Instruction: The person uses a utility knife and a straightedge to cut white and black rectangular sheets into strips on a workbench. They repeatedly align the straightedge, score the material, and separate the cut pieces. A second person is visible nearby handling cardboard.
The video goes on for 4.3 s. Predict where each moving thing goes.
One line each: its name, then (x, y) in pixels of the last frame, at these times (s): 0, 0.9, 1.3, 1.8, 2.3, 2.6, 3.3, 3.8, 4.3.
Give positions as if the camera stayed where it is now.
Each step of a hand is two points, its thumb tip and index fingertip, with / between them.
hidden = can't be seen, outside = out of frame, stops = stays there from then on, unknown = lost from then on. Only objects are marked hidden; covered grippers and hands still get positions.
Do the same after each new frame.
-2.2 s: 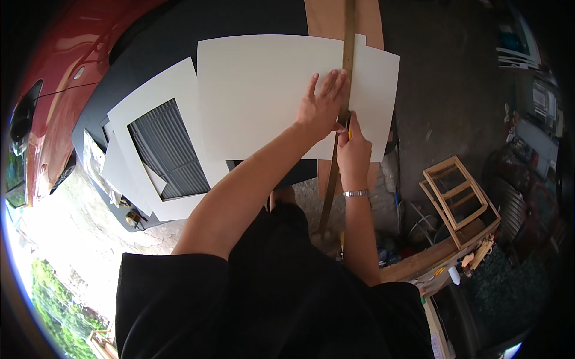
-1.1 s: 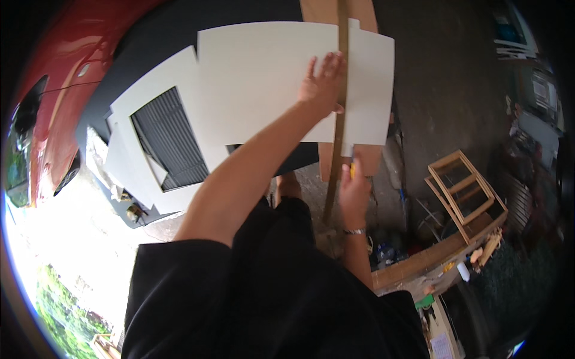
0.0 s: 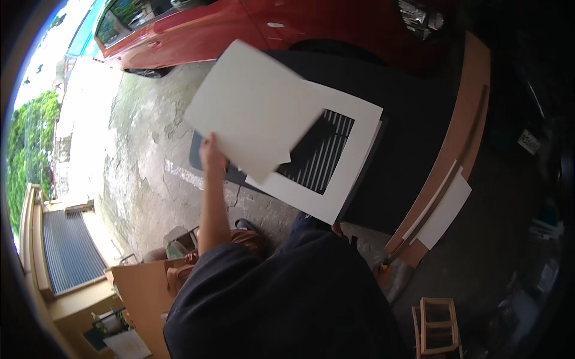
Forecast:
yellow and black utility knife: (384, 267) (392, 275) (374, 271) (370, 280) (366, 277) (362, 281) (370, 291) (357, 278) (339, 261)
long brass straightedge: (452, 175) (456, 195) (446, 189) (452, 177) (450, 206) (449, 224) (457, 241) (437, 219) (413, 203)
large white mat board: (254, 108) (274, 109) stops
small white board with black back: (446, 211) (446, 211) (446, 211) (446, 211) (425, 209) (417, 210) (413, 197) (393, 188) (386, 180)
long plywood plank: (458, 144) (458, 144) (445, 162) (449, 148) (420, 203) stops
left hand: (215, 131)/(219, 132) (392, 180)/(398, 171) (431, 167)/(423, 159) (422, 162)/(419, 157) (433, 191)/(444, 177) (432, 197)/(451, 183) (377, 172)/(385, 182) (366, 192)/(401, 182) (358, 185)/(395, 175)
right hand: (379, 265)/(387, 264) (390, 275)/(398, 274) (372, 268)/(381, 266) (367, 275)/(376, 273) (367, 270)/(375, 271) (362, 273)/(373, 274) (370, 285)/(379, 285) (356, 272)/(365, 271) (340, 254)/(351, 256)

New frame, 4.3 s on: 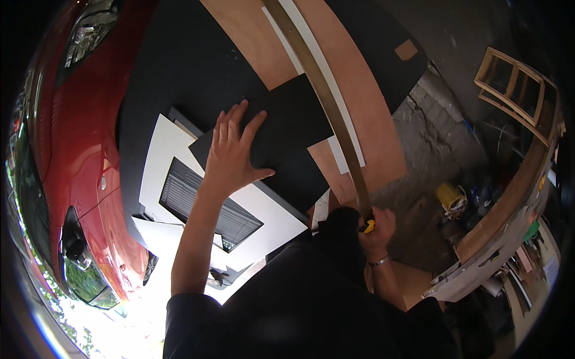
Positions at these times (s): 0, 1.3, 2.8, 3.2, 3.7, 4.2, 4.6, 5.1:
yellow and black utility knife: (368, 226) (370, 207) (376, 222) (373, 217) (373, 216) stops
long brass straightedge: (324, 94) (334, 85) (322, 87) (319, 94) (321, 101) stops
small white board with black back: (270, 130) (260, 135) (259, 124) (251, 127) stops
left hand: (268, 171)/(264, 112) (263, 105)/(252, 99) (283, 176)/(283, 181) (331, 118)/(303, 62) stops
right hand: (362, 217)/(371, 208) (360, 205)/(370, 198) (365, 217)/(375, 208) (365, 212)/(374, 202) (366, 209)/(374, 201) (364, 203)/(374, 195) stops

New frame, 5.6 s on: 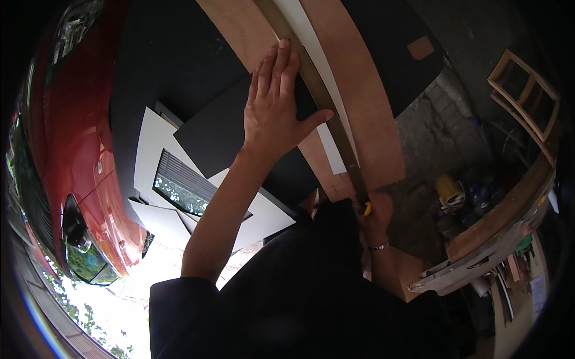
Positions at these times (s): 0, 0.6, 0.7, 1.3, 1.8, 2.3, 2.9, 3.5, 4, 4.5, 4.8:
yellow and black utility knife: (367, 208) (346, 68) (330, 59) (331, 65) (343, 92) (359, 137) (338, 63) (337, 75) (358, 131) (391, 182) (375, 215)
long brass straightedge: (320, 92) (326, 86) (327, 86) (331, 88) (332, 88) (335, 91) hidden hidden (334, 90) (327, 92) (330, 92)
small white board with black back: (239, 123) (239, 123) (239, 123) (239, 123) (239, 123) (239, 123) (239, 123) (239, 123) (239, 123) (239, 123) (260, 110)
right hand: (356, 200)/(368, 193) (342, 77)/(342, 48) (324, 62)/(323, 40) (325, 69)/(323, 49) (337, 98)/(335, 74) (355, 138)/(351, 109) (331, 65)/(328, 43) (329, 76)/(325, 52) (352, 132)/(349, 105) (377, 182)/(387, 171) (370, 216)/(380, 204)

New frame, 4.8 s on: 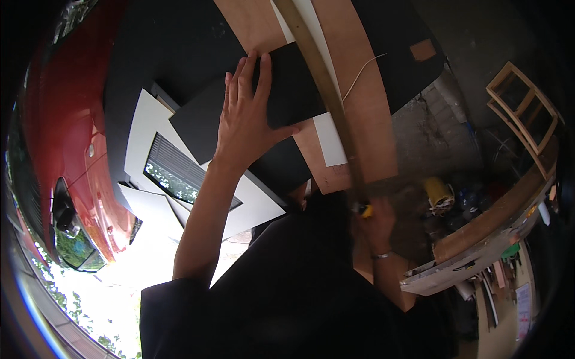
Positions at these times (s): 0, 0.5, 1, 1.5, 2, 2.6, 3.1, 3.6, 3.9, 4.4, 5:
yellow and black utility knife: (366, 210) (430, 186) (426, 170) (421, 104) (388, 54) (408, 158) (471, 154) (505, 195) (441, 199) (377, 209) (364, 204)
long brass straightedge: (327, 85) (364, 63) (341, 22) (341, 22) (341, 22) (324, 4) outside hidden (404, 5) (337, 34) (337, 61)
small white board with black back: (256, 99) (263, 106) (152, 256) (254, 195) (256, 180) (275, 144) (375, 129) (387, 89) (336, 64) (349, 61) (351, 62)
left hand: (292, 129)/(267, 55) (278, 154)/(246, 62) (121, 260)/(144, 129) (215, 176)/(239, 158) (221, 172)/(243, 156) (241, 139)/(261, 127) (379, 106)/(360, 89) (368, 66)/(360, 75) (315, 42)/(311, 47) (304, 48)/(301, 51) (301, 57)/(289, 35)
right hand: (360, 211)/(371, 200) (419, 186)/(432, 177) (413, 186)/(420, 162) (414, 101)/(419, 89) (394, 55)/(386, 41) (394, 161)/(409, 152) (462, 157)/(471, 146) (493, 188)/(503, 185) (427, 193)/(437, 190) (363, 199)/(373, 198) (351, 192)/(361, 194)

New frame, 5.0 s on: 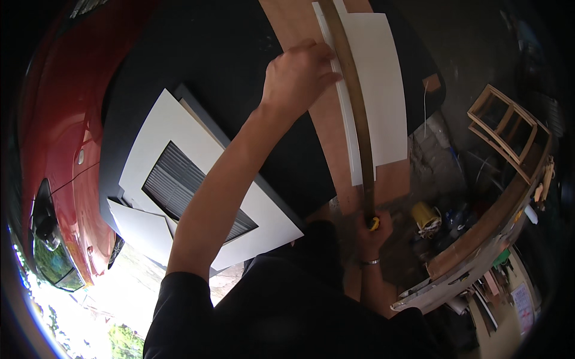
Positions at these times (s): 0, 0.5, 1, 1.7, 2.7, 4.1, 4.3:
yellow and black utility knife: (374, 223) (376, 227) (371, 227) (360, 177) (361, 180) (363, 183) (377, 184)
long brass straightedge: (356, 90) (356, 92) (353, 97) (353, 99) (343, 71) (345, 85) (345, 88)
left hand: (337, 82)/(327, 60) (341, 104)/(337, 53) (314, 63)/(332, 37) (335, 24)/(332, 23) (326, 15)/(335, 13) (331, 19)/(346, 8) (333, 21)/(348, 7)
right hand: (361, 214)/(371, 214) (363, 215)/(373, 215) (358, 216)/(368, 216) (351, 173)/(369, 155) (350, 174)/(368, 160) (351, 176)/(368, 163) (366, 176)/(383, 162)

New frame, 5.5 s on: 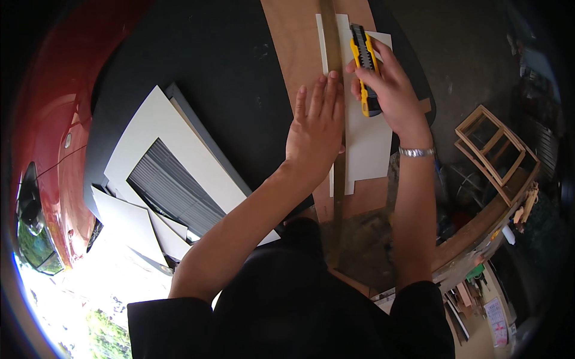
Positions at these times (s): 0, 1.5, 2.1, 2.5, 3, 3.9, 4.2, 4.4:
yellow and black utility knife: (365, 70) (367, 73) (358, 61) (357, 60) (358, 64) (358, 102) (358, 128) (359, 151)
right hand: (358, 63)/(359, 41) (367, 67)/(366, 43) (347, 41)/(349, 27) (348, 44)/(348, 30) (347, 48)/(348, 33) (350, 92)/(351, 71) (351, 122)/(355, 102) (349, 144)/(354, 121)

